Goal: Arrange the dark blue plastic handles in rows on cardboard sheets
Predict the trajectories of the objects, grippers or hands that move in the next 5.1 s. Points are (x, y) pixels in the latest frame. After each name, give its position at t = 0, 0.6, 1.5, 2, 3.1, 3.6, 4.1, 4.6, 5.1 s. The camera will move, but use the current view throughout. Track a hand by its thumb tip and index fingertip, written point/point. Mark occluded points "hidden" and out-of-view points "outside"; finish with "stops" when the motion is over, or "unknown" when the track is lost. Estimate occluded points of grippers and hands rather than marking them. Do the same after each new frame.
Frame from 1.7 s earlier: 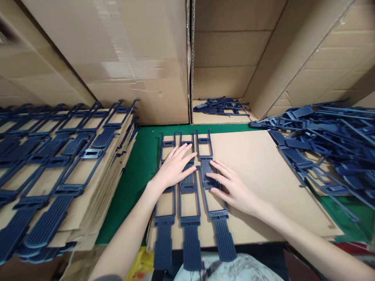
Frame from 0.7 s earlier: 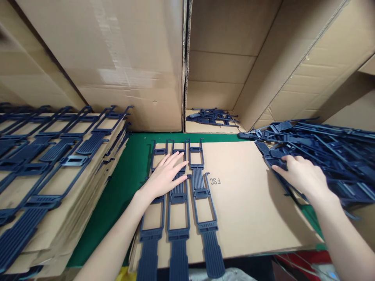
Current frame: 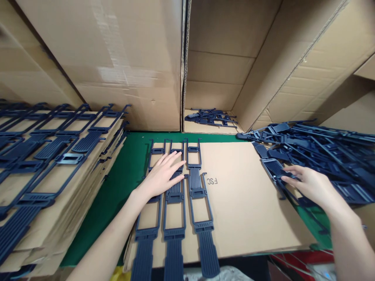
dark blue plastic handle: (279, 173) (285, 169) (262, 170) (229, 173) (212, 161) stops
dark blue plastic handle: (266, 159) (266, 159) (266, 159) (266, 159) (266, 159) (266, 159) (250, 159) (248, 172) (239, 172)
right hand: (282, 177)/(283, 172) (288, 169)/(287, 166) (264, 174)/(257, 171) (244, 180)/(235, 183) (209, 163)/(209, 158) (228, 156)/(230, 150) (250, 154)/(246, 147) (249, 164)/(241, 174) (237, 159)/(231, 154)

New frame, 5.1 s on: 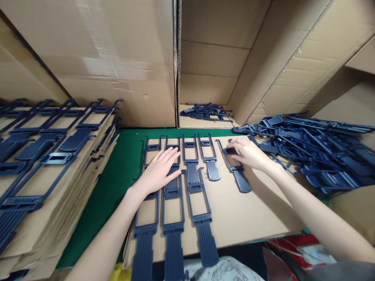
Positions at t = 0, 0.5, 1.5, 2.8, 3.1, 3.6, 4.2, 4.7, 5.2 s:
dark blue plastic handle: (236, 165) (240, 197) (225, 207) (222, 203) stops
dark blue plastic handle: hidden hidden (274, 165) (274, 165) (274, 165) (274, 163) (273, 160) (270, 140) (231, 164)
left hand: (181, 171)/(182, 153) (182, 171)/(185, 158) (193, 219)/(207, 212) (212, 181)/(214, 162) (212, 181)/(215, 162) (208, 179)/(212, 161) (206, 192)/(213, 175) (206, 191)/(212, 172) (204, 158)/(215, 147)
right hand: (233, 153)/(227, 148) (234, 174)/(226, 173) (223, 185)/(216, 181) (215, 185)/(210, 177) (215, 185)/(210, 178) (250, 163)/(246, 156) (274, 161)/(275, 156) (283, 149)/(281, 149) (248, 160)/(245, 168)

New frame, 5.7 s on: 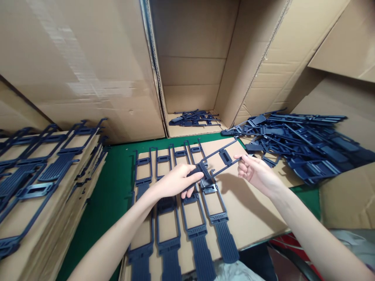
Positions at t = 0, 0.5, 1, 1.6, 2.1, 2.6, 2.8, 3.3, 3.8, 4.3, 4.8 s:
dark blue plastic handle: (212, 165) (223, 167) (229, 168) (218, 161) stops
dark blue plastic handle: hidden hidden (263, 150) (263, 150) (262, 150) (263, 151) (263, 149) (232, 172) (212, 182) (248, 194) (252, 211)
left hand: (205, 174)/(197, 184) (212, 186)/(202, 201) (204, 202)/(210, 177) (205, 203)/(210, 182) (205, 203)/(210, 182) (204, 203)/(210, 182) (204, 203)/(210, 182) (208, 169)/(211, 159) (207, 167)/(204, 164) (219, 200)/(226, 186) (215, 221)/(227, 208)
right hand: (242, 156)/(235, 158) (229, 162)/(222, 164) (233, 166)/(231, 162) (217, 167)/(217, 163) (255, 148)/(254, 143) (262, 152)/(256, 147) (262, 147)/(255, 143) (233, 184)/(221, 185) (229, 191)/(220, 184) (254, 195)/(246, 190) (260, 205)/(254, 200)

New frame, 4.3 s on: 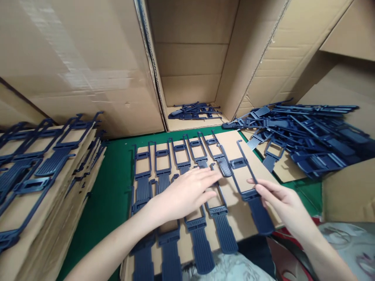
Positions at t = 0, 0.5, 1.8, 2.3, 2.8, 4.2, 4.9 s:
dark blue plastic handle: (248, 188) (251, 204) (237, 201) stops
dark blue plastic handle: (274, 153) (274, 153) (276, 152) (272, 150) (274, 155) (254, 159) (306, 131)
left hand: (218, 194)/(225, 180) (214, 214)/(226, 202) (240, 176)/(235, 157) (239, 174)/(233, 159) (236, 173)/(232, 159) stops
right hand: (254, 189)/(246, 184) (260, 198)/(254, 194) (265, 166)/(263, 156) (263, 160)/(260, 155) (270, 155)/(265, 152) (241, 159)/(238, 151) (322, 117)/(318, 118)

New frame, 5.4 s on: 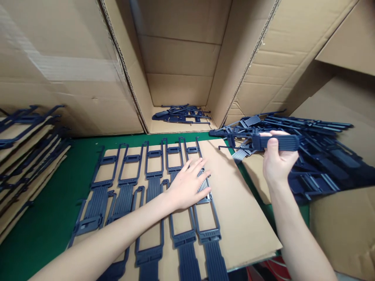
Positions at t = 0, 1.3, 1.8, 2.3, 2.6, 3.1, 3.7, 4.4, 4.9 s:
dark blue plastic handle: (256, 142) (225, 154) (219, 161) stops
dark blue plastic handle: (247, 149) (247, 149) (247, 149) (247, 149) (247, 149) (249, 151) (257, 150) (271, 157) (248, 193)
left hand: (211, 190)/(211, 174) (210, 190)/(211, 174) (211, 190)/(212, 173) (211, 190)/(212, 172) (211, 190)/(212, 173) (211, 189)/(212, 172) (211, 190)/(212, 173) (211, 190)/(212, 173) (211, 189)/(211, 166)
right hand: (271, 140)/(272, 135) (224, 160)/(225, 154) (219, 164)/(216, 161) (216, 167)/(213, 163) (227, 155)/(226, 152) (240, 153)/(240, 148) (266, 142)/(258, 140) (286, 147)/(270, 149) (247, 209)/(242, 205)

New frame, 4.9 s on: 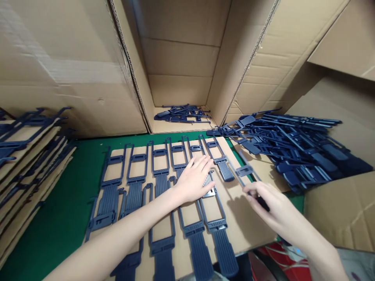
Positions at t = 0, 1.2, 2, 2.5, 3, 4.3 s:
dark blue plastic handle: (251, 183) (239, 208) stops
right hand: (250, 198)/(245, 195) (231, 207)/(231, 190) (244, 193)/(243, 179) (217, 163)/(216, 155) (215, 166)/(211, 160) (255, 146)/(252, 141)

